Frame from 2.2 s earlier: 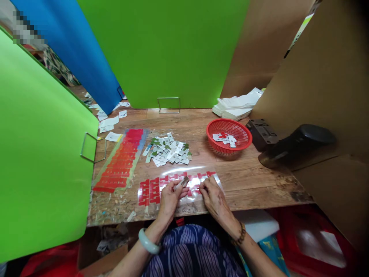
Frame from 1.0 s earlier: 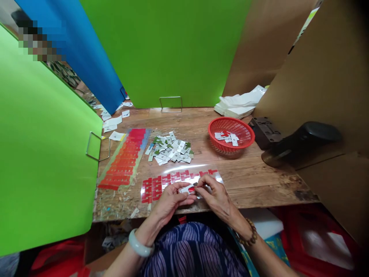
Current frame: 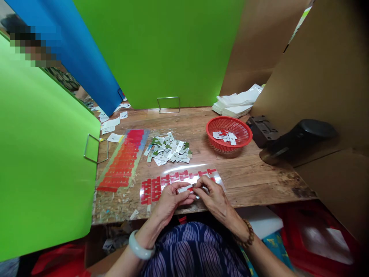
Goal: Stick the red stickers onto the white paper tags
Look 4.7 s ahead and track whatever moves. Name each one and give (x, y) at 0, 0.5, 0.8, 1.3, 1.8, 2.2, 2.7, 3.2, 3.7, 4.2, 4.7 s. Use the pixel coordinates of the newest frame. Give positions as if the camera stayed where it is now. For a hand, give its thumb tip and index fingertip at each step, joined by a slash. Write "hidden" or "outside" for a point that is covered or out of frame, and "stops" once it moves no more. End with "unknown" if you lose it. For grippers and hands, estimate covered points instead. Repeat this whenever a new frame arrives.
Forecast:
clear sheet of red stickers: (182, 183) (182, 183) (182, 183) (182, 183) (182, 183) (182, 183) (182, 183) (182, 183) (182, 183) (190, 185) (190, 187)
white paper tag: (185, 189) (185, 189) (184, 189) (184, 190) (186, 190) (190, 200) (229, 148) hidden hidden hidden hidden
red sticker: (191, 189) (191, 189) (191, 189) (191, 190) (194, 190) (197, 199) hidden hidden hidden hidden hidden
left hand: (192, 192)/(189, 185) (191, 190)/(188, 185) (192, 192)/(188, 185) (191, 192)/(188, 185) (190, 195)/(188, 187) (195, 203)/(193, 194) (180, 194)/(177, 182) (186, 198)/(186, 185) (188, 201)/(190, 189) stops
right hand: (197, 188)/(198, 191) (197, 190)/(197, 193) (199, 187)/(199, 191) (200, 188)/(198, 192) (202, 183)/(202, 179) (197, 195)/(200, 200) (228, 154)/(222, 161) (216, 186)/(215, 172) (220, 184)/(219, 173) (191, 164)/(188, 160) (190, 157)/(188, 161)

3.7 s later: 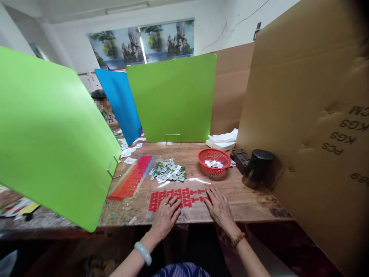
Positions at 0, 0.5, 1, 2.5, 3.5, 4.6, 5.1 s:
white paper tag: hidden hidden (181, 173) (174, 190) stops
left hand: (179, 211)/(182, 201) (179, 211)/(182, 200) (179, 211)/(182, 200) (172, 189)/(172, 188) (174, 193)/(173, 191) stops
right hand: (207, 200)/(207, 191) (184, 180)/(182, 177) (184, 175)/(183, 179) (190, 188)/(189, 189) (190, 187)/(188, 190) (184, 189)/(186, 190) (181, 191)/(182, 193)

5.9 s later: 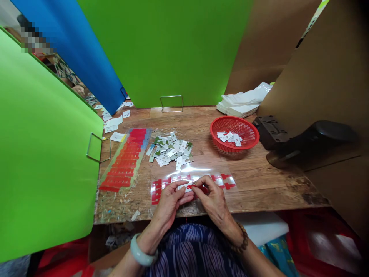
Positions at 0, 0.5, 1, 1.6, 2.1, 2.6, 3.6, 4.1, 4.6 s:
white paper tag: (179, 164) (179, 164) (179, 164) (179, 164) (179, 164) (179, 164) (177, 165) (183, 181) (182, 180)
left hand: (188, 187)/(188, 182) (189, 188)/(186, 183) (187, 188)/(184, 183) (188, 189)/(184, 183) (188, 188)/(184, 184) (188, 190)/(185, 186) (181, 186)/(179, 183) (184, 186)/(180, 180) (183, 181)/(179, 179)
right hand: (195, 186)/(196, 189) (193, 188)/(194, 191) (196, 185)/(195, 189) (196, 185)/(195, 188) (193, 185)/(194, 187) (190, 186)/(191, 191) (176, 167)/(176, 163) (190, 179)/(188, 184) (207, 180)/(204, 182)

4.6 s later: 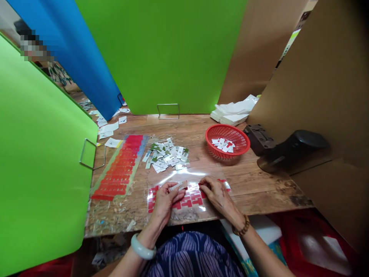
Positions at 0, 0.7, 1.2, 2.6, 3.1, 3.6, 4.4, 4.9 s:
white paper tag: (179, 186) (181, 186) (181, 186) (183, 195) stops
left hand: (181, 187)/(177, 185) (182, 187)/(178, 184) (182, 186)/(179, 184) (188, 198)/(185, 191) stops
right hand: (204, 185)/(201, 187) (202, 191)/(198, 191) (201, 189)/(199, 193) (195, 196)/(196, 197) (195, 195)/(196, 197) (195, 195)/(196, 197) (194, 197)/(194, 199) (197, 194)/(196, 197)

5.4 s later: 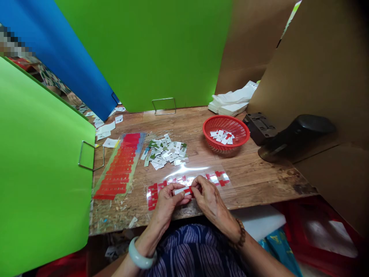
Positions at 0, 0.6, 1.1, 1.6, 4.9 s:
white paper tag: (182, 191) (184, 192) (201, 157) hidden hidden
red sticker: (188, 191) (193, 192) (209, 160) hidden hidden
left hand: (189, 191)/(184, 187) (190, 193)/(186, 189) (184, 186)/(181, 177) (180, 193)/(180, 181) (180, 193)/(179, 180)
right hand: (196, 188)/(194, 191) (197, 182)/(196, 187) (213, 157)/(212, 163) (209, 182)/(207, 170) (208, 218)/(204, 218)

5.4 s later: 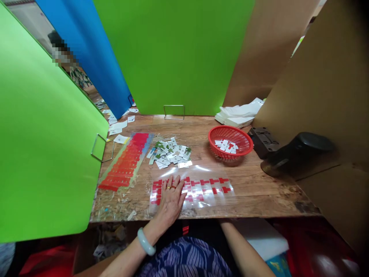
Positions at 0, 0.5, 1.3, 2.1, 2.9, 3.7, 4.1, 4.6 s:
white paper tag: hidden hidden (189, 158) (184, 184) (184, 184) (185, 183) (185, 185) (180, 191)
red sticker: hidden hidden hidden hidden hidden (197, 198) (197, 192) (188, 191)
left hand: (184, 193)/(184, 182) (180, 192)/(183, 183) (178, 193)/(180, 185) (185, 184)/(184, 181) (186, 184)/(185, 180) (186, 183)/(185, 180) (186, 187)/(185, 181) (183, 195)/(184, 187)

